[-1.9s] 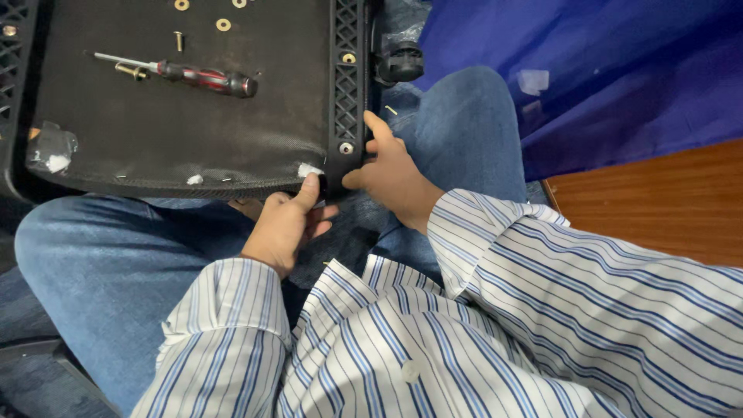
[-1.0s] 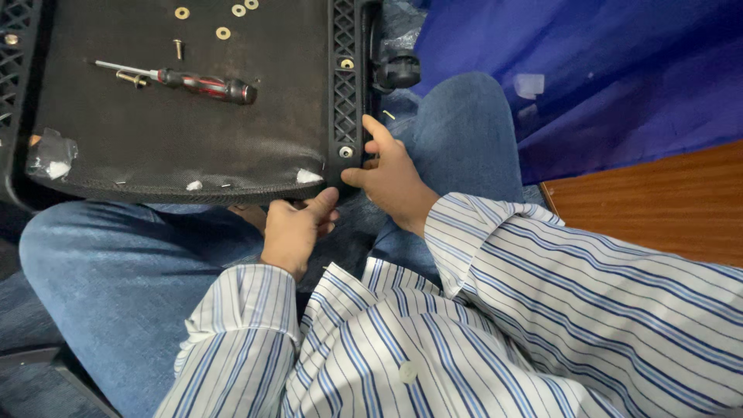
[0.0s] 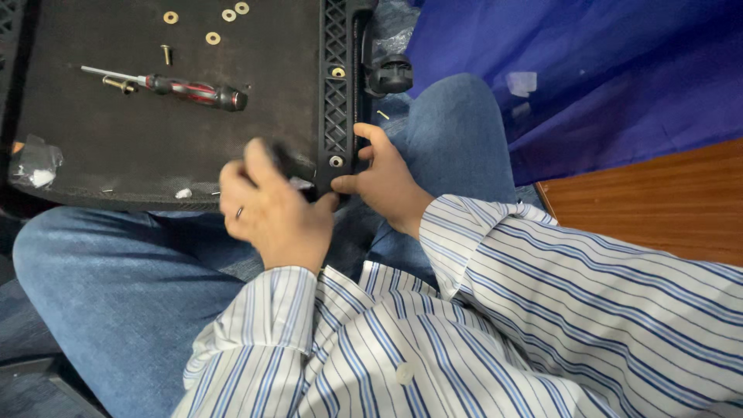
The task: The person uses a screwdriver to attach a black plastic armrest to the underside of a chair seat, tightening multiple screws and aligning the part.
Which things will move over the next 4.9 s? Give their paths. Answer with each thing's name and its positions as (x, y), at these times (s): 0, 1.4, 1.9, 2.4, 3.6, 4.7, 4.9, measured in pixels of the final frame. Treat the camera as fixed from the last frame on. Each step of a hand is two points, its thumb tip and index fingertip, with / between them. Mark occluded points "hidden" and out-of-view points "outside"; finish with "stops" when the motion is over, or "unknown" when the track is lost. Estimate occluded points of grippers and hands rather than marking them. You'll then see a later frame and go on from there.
left hand: (333, 205)/(256, 159) (356, 211)/(313, 161) (354, 214)/(312, 162) stops
right hand: (337, 187)/(352, 130) (332, 128)/(364, 90) (333, 130)/(368, 90) (318, 89)/(379, 47) (312, 91)/(373, 41) stops

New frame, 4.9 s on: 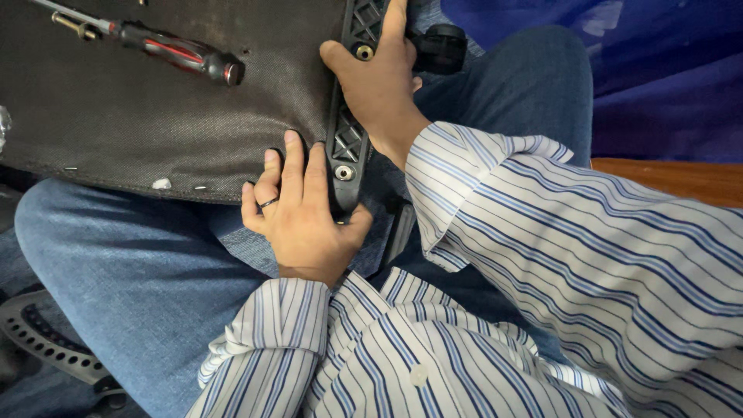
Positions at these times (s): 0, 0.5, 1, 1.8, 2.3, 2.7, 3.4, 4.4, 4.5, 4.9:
black plastic lattice armrest: (361, 59) (359, 64) (353, 69) (349, 70) (350, 80) (353, 90) (352, 95) (350, 91) (349, 90) (325, 98)
left hand: (362, 210)/(317, 148) (362, 211)/(315, 148) (361, 211)/(316, 147) (359, 209)/(314, 144) (360, 209)/(316, 145) (368, 211)/(317, 145) (373, 211)/(318, 146) (368, 216)/(321, 148) (368, 216)/(320, 149) (363, 228)/(297, 165)
right hand: (325, 51)/outside (319, 71)/outside (323, 75)/(406, 1) (322, 73)/outside (322, 69)/outside (335, 73)/(405, 15) (342, 88)/(397, 20) (345, 94)/(400, 23) (345, 95)/(402, 24) (347, 89)/(383, 35)

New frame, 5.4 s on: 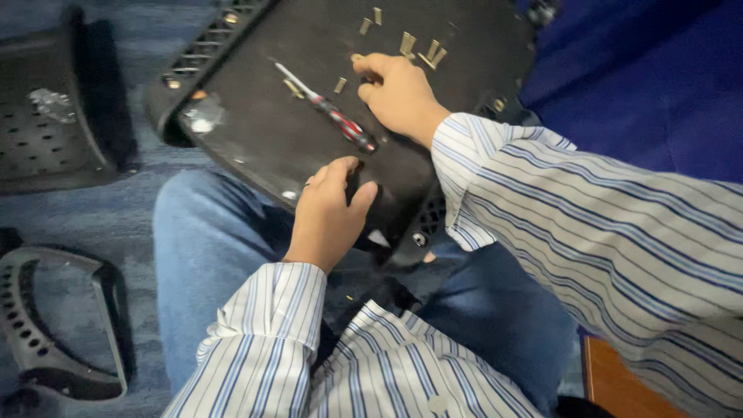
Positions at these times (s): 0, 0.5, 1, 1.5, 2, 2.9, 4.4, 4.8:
brass screw: (340, 85) (351, 99) (375, 110) (406, 124) (455, 166) (448, 198) hidden (447, 198)
left hand: (371, 190)/(355, 165) (350, 200)/(338, 173) (348, 202)/(338, 171) (390, 225)/(357, 168) (420, 237)/(386, 169) (428, 232)/(401, 169) stops
right hand: (364, 90)/(360, 68) (361, 108)/(354, 96) (371, 100)/(374, 97) (417, 111)/(418, 120) (461, 163)/(457, 160) (452, 196)/(447, 196) (442, 197)/(444, 194) (447, 203)/(446, 189)

